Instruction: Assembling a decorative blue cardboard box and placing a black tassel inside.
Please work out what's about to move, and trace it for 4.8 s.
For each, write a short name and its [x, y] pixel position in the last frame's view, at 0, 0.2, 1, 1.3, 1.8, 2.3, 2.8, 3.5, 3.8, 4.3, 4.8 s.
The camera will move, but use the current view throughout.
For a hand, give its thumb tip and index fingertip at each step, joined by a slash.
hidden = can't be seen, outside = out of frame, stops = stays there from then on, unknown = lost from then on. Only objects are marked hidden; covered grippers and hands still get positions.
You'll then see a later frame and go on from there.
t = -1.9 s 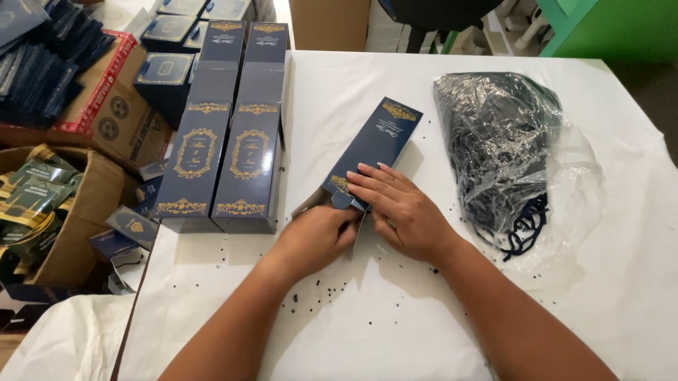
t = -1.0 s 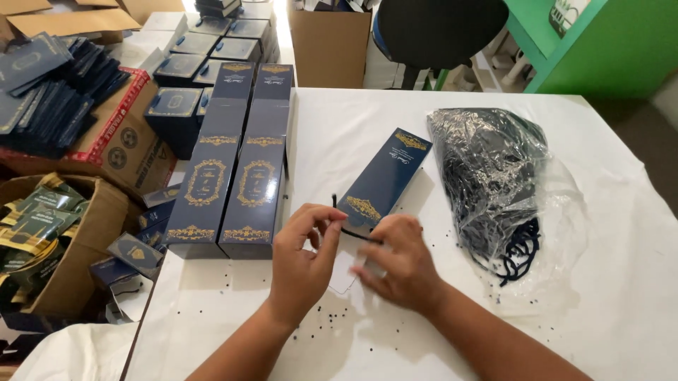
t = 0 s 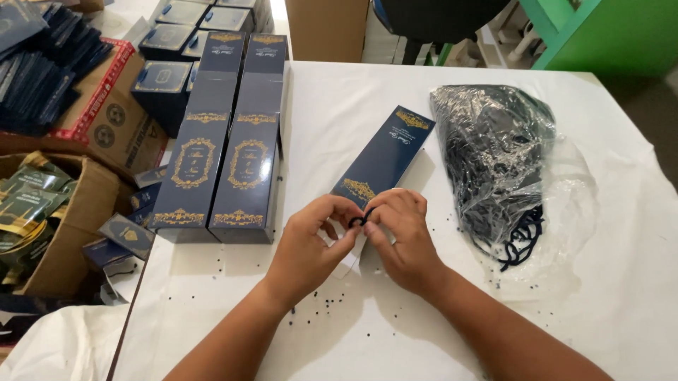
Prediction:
black cord: [358, 220] [360, 217] [374, 220] [374, 223] [371, 221] [374, 221] [367, 226] [370, 227] [377, 227] stops
right hand: [367, 222]/[369, 233] [368, 224]/[367, 233] [368, 219]/[363, 209] [366, 221]/[368, 217] [368, 223]/[373, 221] [374, 224]/[366, 206] [375, 226]/[372, 224] [375, 229]/[371, 225] [370, 229]/[370, 226] [370, 235]/[370, 228] [370, 234]/[375, 232]

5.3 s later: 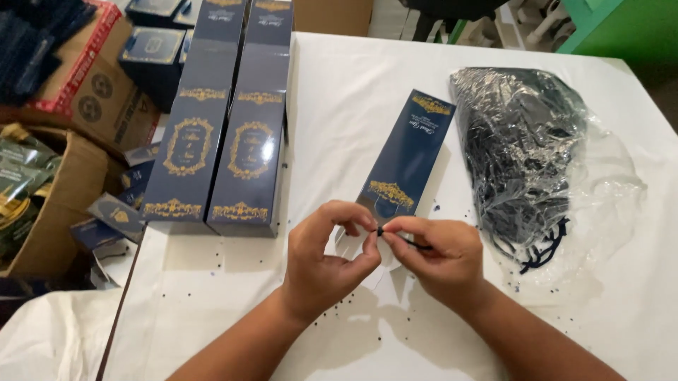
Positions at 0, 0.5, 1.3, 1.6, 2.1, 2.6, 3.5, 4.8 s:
black cord: [398, 237] [400, 234] [403, 241] [401, 241] [404, 251] [398, 243] [397, 244] [394, 252]
left hand: [370, 234]/[368, 225] [371, 225]/[372, 212] [382, 231]/[380, 240] [383, 234]/[370, 248] [377, 238]/[372, 253] [378, 237]/[376, 246] [368, 226]/[367, 255] [375, 244]/[364, 249]
right hand: [388, 239]/[387, 229] [390, 231]/[387, 227] [387, 238]/[384, 229] [398, 242]/[395, 238] [391, 249]/[392, 246] [395, 243]/[393, 243] [397, 242]/[389, 249] [395, 251]/[391, 258]

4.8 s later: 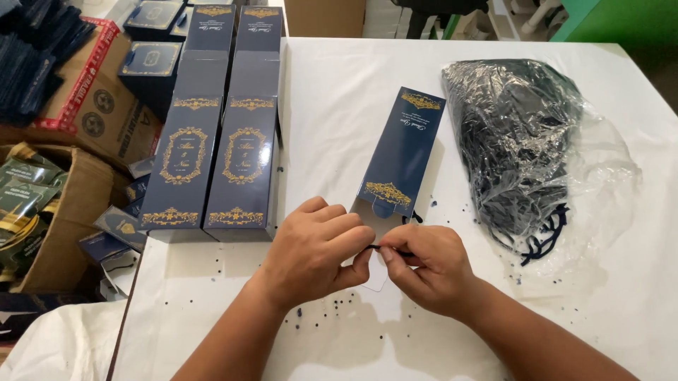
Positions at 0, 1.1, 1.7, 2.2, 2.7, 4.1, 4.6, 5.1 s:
black cord: [386, 249] [394, 240] [388, 239] [390, 237] [398, 235] [378, 236] [375, 230] [395, 237]
left hand: [367, 241]/[356, 247] [368, 235]/[364, 249] [369, 234]/[369, 248] [366, 234]/[366, 245] [372, 230]/[378, 225] [364, 230]/[367, 222] [358, 225]/[359, 221] [388, 265]/[367, 238]
right hand: [387, 248]/[384, 255] [374, 255]/[383, 219] [377, 241]/[374, 230] [379, 241]/[379, 228] [385, 231]/[381, 227] [382, 236]/[376, 239] [386, 232]/[380, 240] [454, 184]/[448, 204]

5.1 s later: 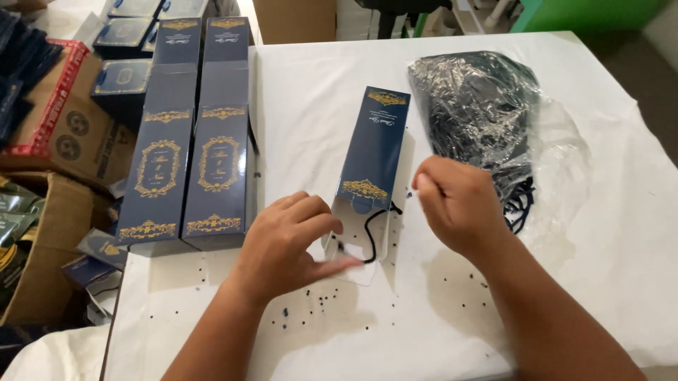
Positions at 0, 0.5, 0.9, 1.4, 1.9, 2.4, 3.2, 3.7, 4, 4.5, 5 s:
blue cardboard box with gold ornaments: [374, 159] [360, 155] [349, 150] [350, 156] [343, 150] [445, 153] [357, 154] [362, 159] [363, 159] [358, 162] [358, 163]
black cord: [370, 229] [386, 193] [429, 174] [377, 214] [391, 204] [382, 205] [364, 207] [365, 210] [366, 211] [359, 215] [359, 216]
left hand: [363, 256]/[341, 232] [309, 216]/[314, 168] [304, 209]/[301, 160] [351, 223]/[342, 211] [299, 211]/[342, 217] [330, 215]/[338, 183] [342, 189]/[330, 203] [367, 198]/[347, 199] [378, 208]/[356, 202] [368, 211]/[354, 205] [361, 197]/[352, 207]
right hand: [419, 174]/[416, 193] [411, 187]/[417, 188] [546, 137]/[566, 130] [351, 220]/[381, 210] [382, 204]/[393, 211] [380, 200]/[383, 196] [377, 204]/[370, 207] [365, 207]/[377, 207] [366, 207]/[375, 208] stops

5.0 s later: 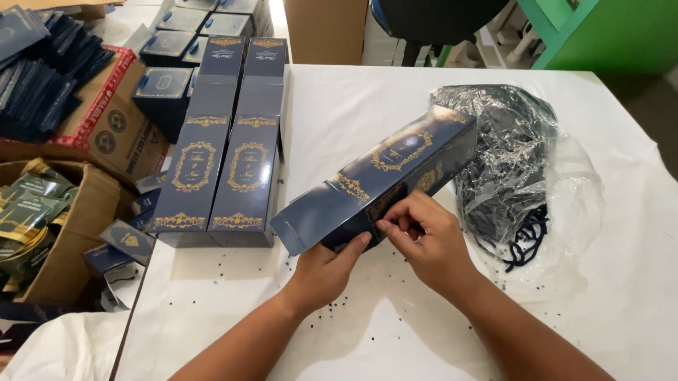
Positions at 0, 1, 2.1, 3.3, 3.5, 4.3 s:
black cord: [377, 226] [379, 227] [374, 227] [404, 230] [398, 224] [378, 230]
left hand: [382, 208]/[371, 218] [367, 235]/[377, 222] [355, 208]/[336, 198] [372, 267]/[373, 235] [360, 252]/[372, 230] [343, 235]/[357, 214]
right hand: [382, 221]/[388, 222] [383, 224]/[392, 231] [379, 222]/[379, 216] [391, 226]/[400, 231] [392, 214]/[397, 221] [378, 221]/[379, 223]

